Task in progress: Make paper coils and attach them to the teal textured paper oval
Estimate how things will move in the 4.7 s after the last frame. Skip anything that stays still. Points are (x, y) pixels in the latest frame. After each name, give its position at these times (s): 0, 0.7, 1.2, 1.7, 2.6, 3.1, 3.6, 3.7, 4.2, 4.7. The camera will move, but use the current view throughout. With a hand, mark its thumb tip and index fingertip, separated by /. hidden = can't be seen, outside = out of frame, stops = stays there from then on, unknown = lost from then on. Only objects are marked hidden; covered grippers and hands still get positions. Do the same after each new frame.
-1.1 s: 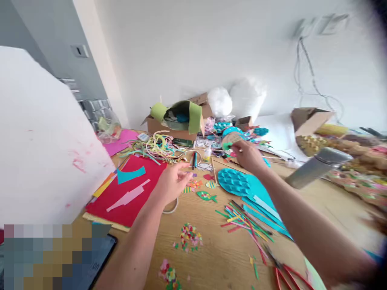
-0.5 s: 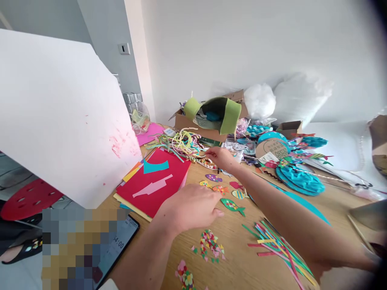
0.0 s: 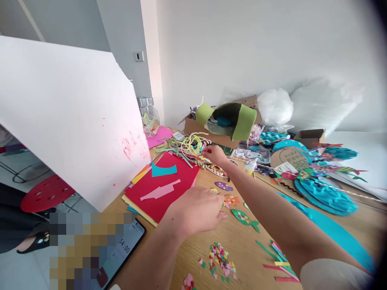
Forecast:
mint teal pipe cleaner: hidden hidden hidden hidden (238, 205) (254, 218) outside outside (271, 261) (250, 287)
olive green pipe cleaner: hidden hidden hidden hidden (222, 164) (250, 197) (268, 241) (272, 253) outside (314, 274)
left hand: (226, 215)/(222, 206) (224, 204)/(215, 202) (223, 196)/(211, 200) (222, 195)/(210, 199) (250, 179)/(255, 179) (265, 200)/(271, 186) (299, 260)/(303, 251) (292, 257)/(302, 249) (319, 287)/(281, 286) (289, 255)/(288, 235)
right hand: (199, 153)/(201, 152) (174, 157)/(176, 153) unknown

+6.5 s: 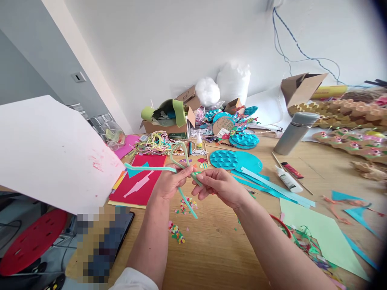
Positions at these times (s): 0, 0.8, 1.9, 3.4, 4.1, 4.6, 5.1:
mint teal pipe cleaner: (173, 171) (172, 169) (166, 174) (154, 166) (180, 176) (181, 175) (183, 179)
olive green pipe cleaner: (178, 146) (179, 145) (182, 175) (179, 181) (191, 171) (194, 166) (195, 181)
red-handled scissors: (279, 225) (279, 225) (279, 225) (279, 225) (279, 225) (279, 225) (264, 216)
left hand: (194, 167)/(195, 172) (194, 167)/(191, 173) (176, 158)/(176, 165) (171, 153)/(165, 170) (202, 172)/(197, 181) (203, 169)/(198, 179) (196, 164)/(192, 172)
right hand: (196, 175)/(195, 185) (195, 175)/(195, 186) (189, 187)/(195, 194) (183, 191)/(188, 200) (188, 162)/(194, 170) (244, 191)/(247, 195) (264, 216)/(271, 225)

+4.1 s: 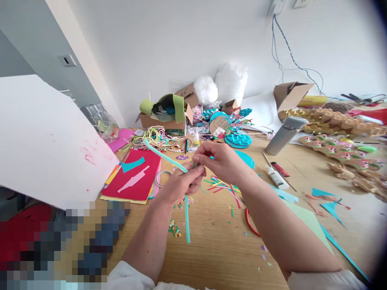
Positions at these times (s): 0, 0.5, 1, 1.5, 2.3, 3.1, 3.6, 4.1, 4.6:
mint teal pipe cleaner: (183, 170) (185, 169) (186, 173) (198, 187) (217, 207) (194, 171) (200, 198) (186, 174) (209, 189)
olive green pipe cleaner: (196, 165) (202, 160) (202, 175) (201, 173) (201, 172) (217, 186) (215, 183) (213, 207) (208, 218)
red-handled scissors: (250, 220) (250, 220) (258, 210) (260, 204) (265, 197) (265, 190) (232, 189) (223, 205) (226, 180)
left hand: (206, 166)/(200, 175) (208, 164)/(201, 173) (201, 159)/(195, 166) unknown
right hand: (192, 157)/(197, 164) (241, 186)/(244, 190) (256, 210)/(262, 218) (254, 200)/(228, 204) (265, 184)/(223, 199) (230, 189)/(236, 186) (214, 195)/(221, 190) (219, 204)/(227, 209) (206, 180)/(214, 178)

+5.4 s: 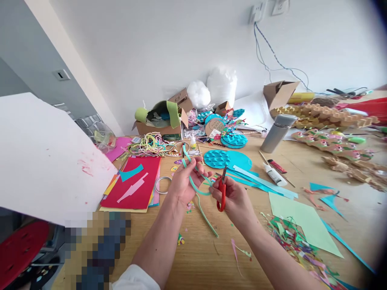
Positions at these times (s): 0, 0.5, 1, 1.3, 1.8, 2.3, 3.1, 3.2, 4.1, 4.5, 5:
mint teal pipe cleaner: (193, 185) (199, 192) (198, 199) (205, 210) (197, 215) (197, 217) (195, 219) (195, 218) (200, 202) (200, 202) (184, 186)
red-handled scissors: (223, 190) (227, 187) (226, 194) (227, 198) (231, 175) (224, 178) (216, 180) (216, 180) (223, 160) (224, 163) (221, 178)
left hand: (198, 159)/(202, 159) (198, 160)/(203, 165) (196, 160)/(206, 159) (200, 165)/(211, 173) (220, 186)/(219, 201) (221, 190)/(224, 200) (226, 191)/(225, 202) (226, 189)/(222, 199) (219, 183)/(230, 196) (220, 186)/(228, 201) (179, 154)/(186, 159)
right hand: (206, 190)/(215, 188) (210, 185)/(218, 184) (209, 200)/(219, 193) (209, 206)/(219, 200) (212, 182)/(219, 176) (209, 180)/(216, 178) (209, 181)/(214, 180) (209, 180)/(214, 179) (208, 173)/(218, 164) (210, 178)/(219, 168) (203, 177)/(210, 178)

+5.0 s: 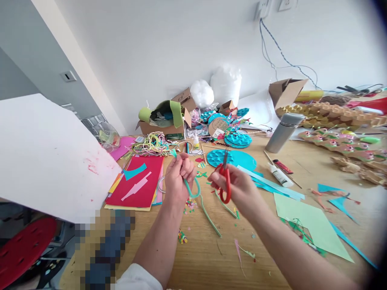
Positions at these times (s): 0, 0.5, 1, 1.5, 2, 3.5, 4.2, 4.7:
mint teal pipe cleaner: (187, 185) (195, 179) (180, 176) (172, 174) (180, 180) (214, 186) (207, 220) (207, 221)
red-handled scissors: (225, 177) (218, 184) (219, 195) (210, 208) (211, 207) (238, 209) (228, 210) (228, 215)
left hand: (183, 153)/(190, 158) (180, 155)/(186, 158) (155, 156)/(165, 161) (165, 165)/(180, 172) (179, 178)/(200, 190) (210, 168)/(218, 171) (209, 201)/(208, 211) (204, 204)/(202, 205)
right hand: (207, 176)/(214, 178) (203, 183)/(211, 182) (222, 178)/(204, 197) (223, 182)/(200, 212) (217, 183)/(203, 206) (220, 207)/(229, 206) (231, 209)/(230, 212) (228, 211)/(226, 214)

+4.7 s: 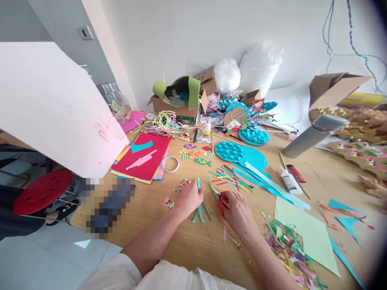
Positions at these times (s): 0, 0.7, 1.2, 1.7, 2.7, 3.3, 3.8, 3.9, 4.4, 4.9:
mint teal pipe cleaner: (200, 203) (208, 202) (209, 198) stops
red-handled scissors: (222, 202) (236, 201) (237, 203) (232, 197) stops
twisted striped pipe cleaner: hidden hidden hidden hidden (160, 140) (158, 148) stops
thin tan pipe cleaner piece: hidden hidden hidden hidden hidden hidden (178, 126) (178, 121) (165, 148) (160, 155)
left hand: (201, 187)/(199, 188) (209, 192)/(206, 187) (191, 185)/(193, 179) (170, 172)/(170, 162) (173, 175)/(176, 167) (174, 175)/(176, 167) (173, 175)/(175, 167) (172, 174)/(174, 167) (164, 163)/(165, 160) (152, 159)/(158, 162)
right hand: (224, 198)/(221, 200) (232, 198)/(235, 202) (237, 195)/(238, 201) (178, 138)/(181, 139) (172, 147)/(173, 145) (181, 135)/(182, 132) (178, 128)/(178, 126) (177, 124)/(178, 124) (169, 145)/(169, 144) (164, 163)/(168, 167)

